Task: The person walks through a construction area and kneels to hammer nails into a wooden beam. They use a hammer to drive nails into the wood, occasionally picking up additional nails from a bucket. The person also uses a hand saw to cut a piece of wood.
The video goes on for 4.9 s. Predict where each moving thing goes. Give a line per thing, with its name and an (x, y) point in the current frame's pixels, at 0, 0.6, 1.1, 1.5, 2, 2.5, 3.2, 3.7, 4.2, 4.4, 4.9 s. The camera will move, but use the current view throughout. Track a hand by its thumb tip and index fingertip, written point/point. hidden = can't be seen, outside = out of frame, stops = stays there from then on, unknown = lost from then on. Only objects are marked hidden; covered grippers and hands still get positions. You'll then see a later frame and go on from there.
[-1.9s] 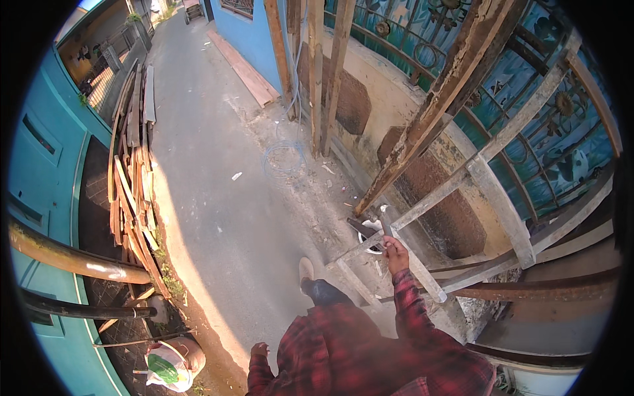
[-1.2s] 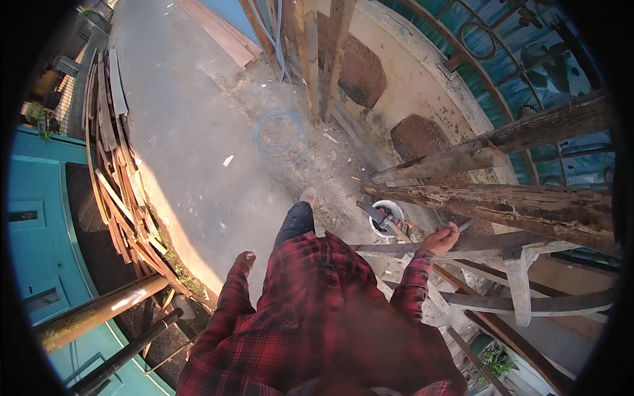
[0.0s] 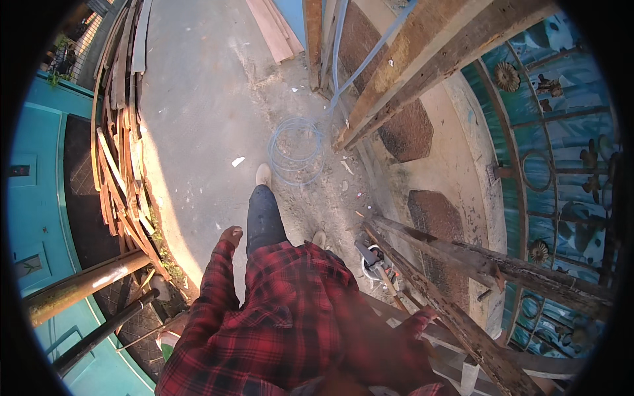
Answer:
wooden-handled hammer: (386, 280) (386, 280) (386, 280) (386, 280) (386, 280) (386, 280) (386, 280) (386, 280) (377, 269) (344, 248) (324, 235)
left hand: (240, 231)/(240, 229) (238, 139)/(239, 137) (238, 149)/(235, 149) (238, 139)/(237, 139) (240, 145)/(239, 144) (242, 132)/(243, 130) (299, 108)/(302, 101) (258, 136)/(259, 132) (284, 170)/(289, 169) (297, 169)/(302, 169) (303, 164)/(307, 163)
right hand: (436, 292)/(439, 291) (283, 122)/(283, 121) (313, 125)/(318, 125) (318, 124)/(322, 126) (324, 112)/(330, 112) (261, 119)/(266, 116) (359, 254)/(365, 255) (379, 266)/(385, 268) (375, 265)/(378, 263) (342, 242)/(348, 241) (356, 241)/(356, 239)

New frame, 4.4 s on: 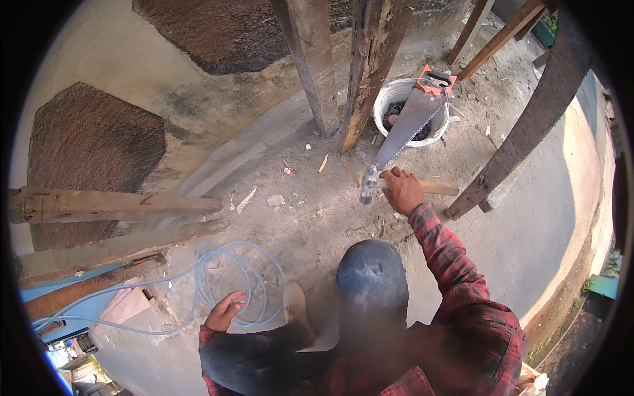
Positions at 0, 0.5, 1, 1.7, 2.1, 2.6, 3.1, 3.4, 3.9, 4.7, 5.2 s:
wooden-handled hammer: (401, 185) (380, 224) stops
hand saw with orange and black handle: (413, 116) (415, 116) (414, 97) (398, 115) stops
white bucket of nails: (411, 113) (411, 113) (411, 113) (411, 113) (411, 113) (411, 113) (411, 113) (411, 113) (411, 113) (417, 126) (366, 205)
left hand: (237, 307)/(240, 293) (227, 296)/(228, 283) (228, 297)/(228, 284) (230, 290)/(231, 277) (207, 333)/(206, 321) (202, 342)/(203, 334) (206, 332)/(207, 324) (203, 339)/(204, 332) (208, 331)/(209, 325) (215, 325)/(215, 316) (221, 287)/(223, 274)
right hand: (387, 191)/(384, 179) (382, 157)/(379, 159) (373, 139)/(372, 132) (391, 173)/(393, 171) (414, 104)/(416, 104) (425, 94)/(428, 97) (433, 101)/(430, 101) (418, 118)/(413, 116) (424, 119)/(427, 118) (431, 146)/(438, 146) (391, 222)/(399, 218)

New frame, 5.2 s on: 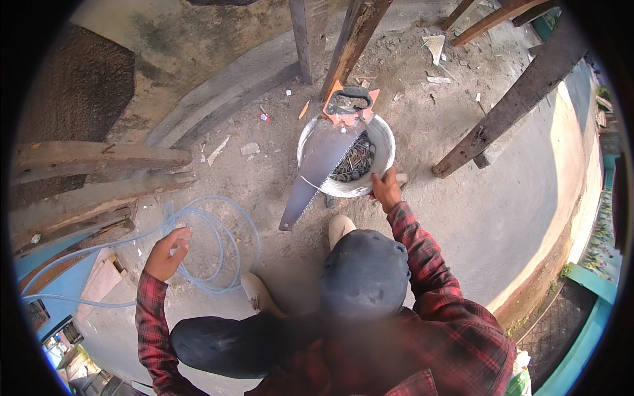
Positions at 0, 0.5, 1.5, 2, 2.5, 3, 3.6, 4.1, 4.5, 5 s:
wooden-handled hammer: (399, 179) (399, 179) (399, 179) (399, 179) (399, 179) (399, 179) (399, 179) (399, 179) (316, 206) (293, 342)
hand saw with orange and black handle: (327, 148) (327, 148) (490, 204) (493, 208) (465, 180) (394, 157) (334, 147) stops
metal nail: hidden hidden hidden hidden (343, 154) (310, 149) (257, 168) (204, 285) (191, 328) (158, 331)
left hand: (186, 247)/(187, 231) (298, 202)/(291, 192) (339, 165)/(336, 163) (345, 171)/(341, 171) (344, 167)/(343, 169) (306, 161)/(308, 152) (254, 183)/(260, 173) (217, 259)/(219, 257) (193, 331)/(193, 329) (158, 334)/(158, 332)
right hand: (373, 173)/(382, 169) (367, 96)/(369, 88) (562, 265)/(565, 255) (561, 290)/(565, 274) (541, 245)/(539, 229) (475, 180)/(473, 175) (393, 192)/(396, 180) (391, 183)/(393, 172) (329, 222)/(333, 207) (285, 317)/(292, 314)

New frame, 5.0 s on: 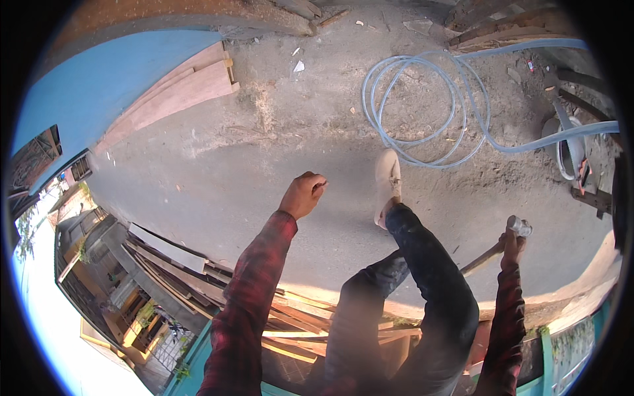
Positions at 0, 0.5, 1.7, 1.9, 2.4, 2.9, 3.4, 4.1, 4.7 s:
wooden-handled hammer: (498, 248) (386, 198) (344, 87) (344, 89) (338, 92) (331, 82) (301, 60) (298, 56) (309, 67)
metal nail: (323, 184) (300, 119) (320, 13) (329, 19) (314, 21) hidden hidden hidden hidden
left hand: (323, 188)/(323, 186) (296, 120)/(303, 115) (317, 11)/(318, 11) (326, 18)/(327, 19) (311, 20)/(311, 20) (311, 23)/(311, 25) stops
right hand: (510, 225)/(512, 225) (382, 177)/(382, 181) (349, 76)/(358, 77) (348, 80)/(356, 80) (341, 84)/(352, 86) (340, 72)/(342, 73) (303, 52)/(304, 52) (304, 50)/(304, 52) (307, 58)/(308, 60)

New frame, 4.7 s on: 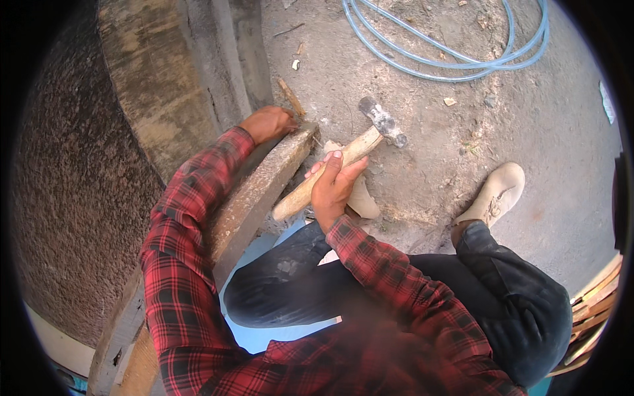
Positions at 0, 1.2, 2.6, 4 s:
wooden-handled hammer: (339, 164) (331, 157) (349, 140) (325, 141)
left hand: (295, 128)/(290, 127) (288, 130)/(288, 125) (300, 125)/(292, 124) (283, 117)/(282, 115)
right hand: (332, 153)/(342, 148) (329, 148)/(338, 141) (348, 127)/(363, 121) (316, 148)/(334, 125)

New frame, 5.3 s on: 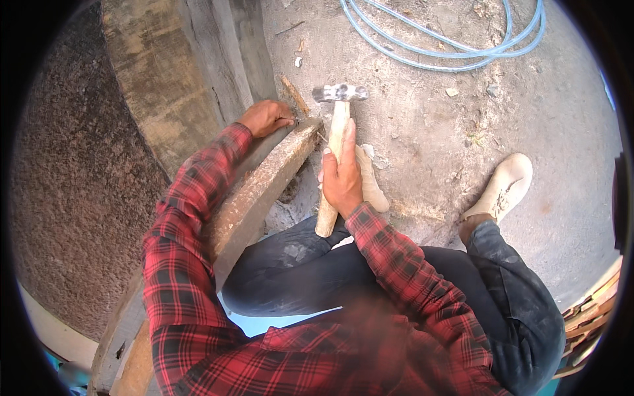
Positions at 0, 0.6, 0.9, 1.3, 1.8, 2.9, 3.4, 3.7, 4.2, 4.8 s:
wooden-handled hammer: (336, 150) (322, 166) (326, 164) (317, 170) (342, 147) (349, 142) (373, 147) (431, 118) (428, 117) (461, 159)
left hand: (291, 122)/(285, 119) (285, 123)/(287, 119) (274, 124)/(283, 115) (273, 135)/(280, 121) (293, 127)/(291, 124) (296, 126)/(293, 126) (313, 116)/(313, 117) (317, 108)/(316, 106) (300, 105)/(306, 104) (362, 160)/(359, 155)
right hand: (330, 152)/(353, 124) (316, 166)/(343, 140) (321, 162)/(350, 144) (310, 164)/(334, 140) (340, 140)/(366, 114) (345, 137)/(367, 112) (370, 122)/(391, 84) (426, 107)/(433, 59) (430, 110)/(426, 76) (300, 109)/(309, 110)

